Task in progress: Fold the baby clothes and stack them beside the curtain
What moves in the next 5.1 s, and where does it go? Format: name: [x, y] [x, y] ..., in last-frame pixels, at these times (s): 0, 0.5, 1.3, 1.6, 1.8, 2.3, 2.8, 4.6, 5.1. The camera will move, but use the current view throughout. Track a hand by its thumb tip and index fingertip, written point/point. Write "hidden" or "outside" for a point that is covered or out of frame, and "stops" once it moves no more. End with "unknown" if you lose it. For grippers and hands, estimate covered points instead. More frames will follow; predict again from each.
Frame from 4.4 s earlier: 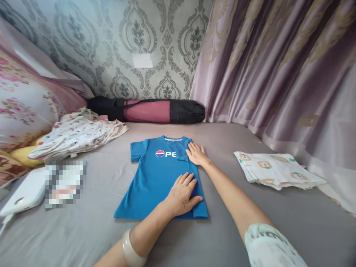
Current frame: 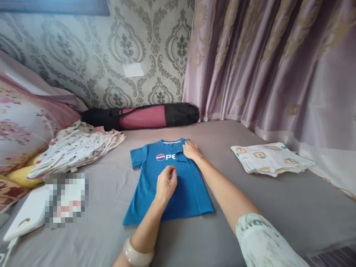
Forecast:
blue Pepsi baby T-shirt: [169, 179] [168, 178] [168, 178] [168, 178] [168, 178] [168, 177] [168, 179] [176, 178] [178, 177]
left hand: [175, 171]/[177, 170] [207, 205]/[205, 187] [173, 170]/[174, 170] [170, 171]/[172, 170] [167, 172]/[169, 171] [132, 194]/[130, 192] [138, 194]/[134, 200] [162, 197]/[164, 196] [161, 192]/[162, 199]
right hand: [184, 145]/[185, 141] [181, 145]/[184, 140] [184, 153]/[185, 146] [185, 171]/[187, 160] [186, 176]/[187, 164] [181, 179]/[179, 171] [141, 161]/[138, 165] unknown

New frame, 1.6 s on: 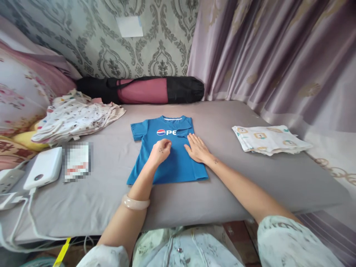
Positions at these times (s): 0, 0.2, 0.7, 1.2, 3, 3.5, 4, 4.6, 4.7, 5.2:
blue Pepsi baby T-shirt: [168, 150] [168, 150] [169, 150] [168, 151] [176, 150] [177, 150] stops
left hand: [170, 144]/[173, 144] [168, 145]/[170, 144] [135, 162]/[132, 160] [140, 162]/[137, 166] [162, 165]/[164, 165] [162, 161]/[162, 167] [165, 163]/[163, 153] [158, 142]/[159, 144] [157, 133]/[161, 131] [163, 125]/[162, 121]
right hand: [185, 145]/[188, 136] [186, 150]/[187, 139] [181, 151]/[179, 145] [142, 134]/[140, 138] unknown

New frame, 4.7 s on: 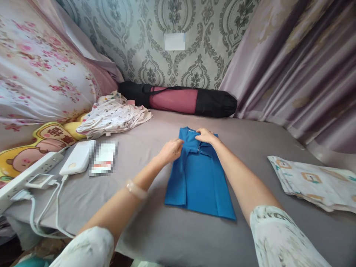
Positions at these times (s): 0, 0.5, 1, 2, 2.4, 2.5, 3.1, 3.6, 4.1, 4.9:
left hand: [181, 146]/[185, 145] [187, 137]/[185, 132] [182, 136]/[185, 132] [184, 136]/[189, 133] [189, 134]/[191, 129] [194, 136]/[191, 131] [197, 138]/[196, 132] [197, 137]/[190, 131] [188, 158]/[185, 147] [192, 190]/[187, 167]
right hand: [196, 136]/[195, 134] [196, 135]/[197, 133] [193, 144]/[185, 139] [179, 151]/[183, 141] [200, 135]/[203, 130] [204, 136]/[210, 131] [200, 139]/[201, 133] [204, 138]/[209, 133] [205, 158]/[207, 148] [208, 189]/[211, 172]

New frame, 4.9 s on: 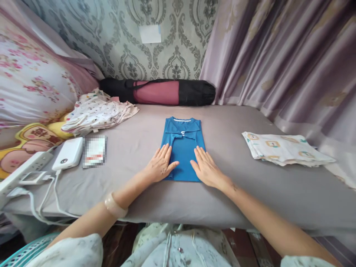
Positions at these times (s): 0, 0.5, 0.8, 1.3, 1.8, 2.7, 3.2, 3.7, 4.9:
blue Pepsi baby T-shirt: [184, 148] [184, 148] [184, 148] [184, 149] [184, 148] [183, 140] stops
left hand: [178, 165]/[173, 148] [177, 184]/[175, 161] [171, 182]/[173, 174] [160, 175]/[174, 166] [161, 170]/[172, 166] [164, 150]/[163, 148] [179, 143]/[174, 132] unknown
right hand: [191, 162]/[195, 150] [193, 181]/[192, 163] [203, 184]/[197, 173] [211, 178]/[198, 166] [210, 172]/[198, 165] [207, 155]/[206, 151] [194, 143]/[197, 133] unknown

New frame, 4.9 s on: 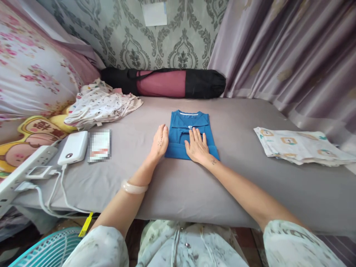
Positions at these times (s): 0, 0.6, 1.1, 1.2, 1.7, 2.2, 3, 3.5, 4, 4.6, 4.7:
blue Pepsi baby T-shirt: [190, 136] [190, 136] [190, 136] [190, 136] [190, 136] [190, 136] [192, 135] [194, 138] [194, 144] [193, 137] [193, 137]
left hand: [166, 127]/[166, 124] [163, 127]/[165, 124] [162, 127]/[164, 125] [163, 128]/[165, 125] [186, 150]/[186, 141] [188, 161]/[189, 154] [183, 157]/[187, 152] [170, 156]/[183, 152] [173, 151]/[173, 149] [175, 124]/[175, 126] [175, 124]/[175, 125]
right hand: [186, 141]/[190, 130] [173, 138]/[177, 128] [163, 142]/[166, 130] [166, 139]/[169, 129] [200, 147]/[203, 137] [199, 160]/[193, 148] [216, 153]/[203, 147] [224, 158]/[207, 150] [223, 154]/[219, 154] [215, 127]/[213, 129] [215, 126]/[213, 128]

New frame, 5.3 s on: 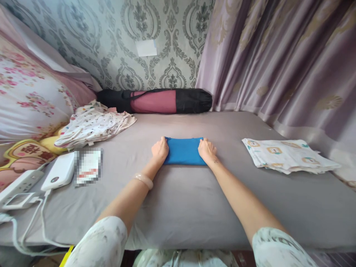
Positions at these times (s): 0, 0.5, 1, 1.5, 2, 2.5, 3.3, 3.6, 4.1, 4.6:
left hand: [166, 140]/[165, 142] [165, 139]/[164, 141] [164, 139]/[161, 142] [182, 148]/[180, 141] [182, 148]/[181, 142] [179, 146]/[177, 141] [182, 147]/[177, 140] [179, 146]/[173, 140] [174, 145]/[169, 139] [175, 146]/[172, 140]
right hand: [202, 140]/[203, 143] [203, 140]/[204, 143] [203, 140]/[204, 144] [183, 150]/[181, 141] [184, 150]/[182, 142] [181, 150]/[180, 142] [186, 147]/[186, 140] [189, 146]/[193, 139] [195, 145]/[199, 140] [190, 146]/[194, 139]

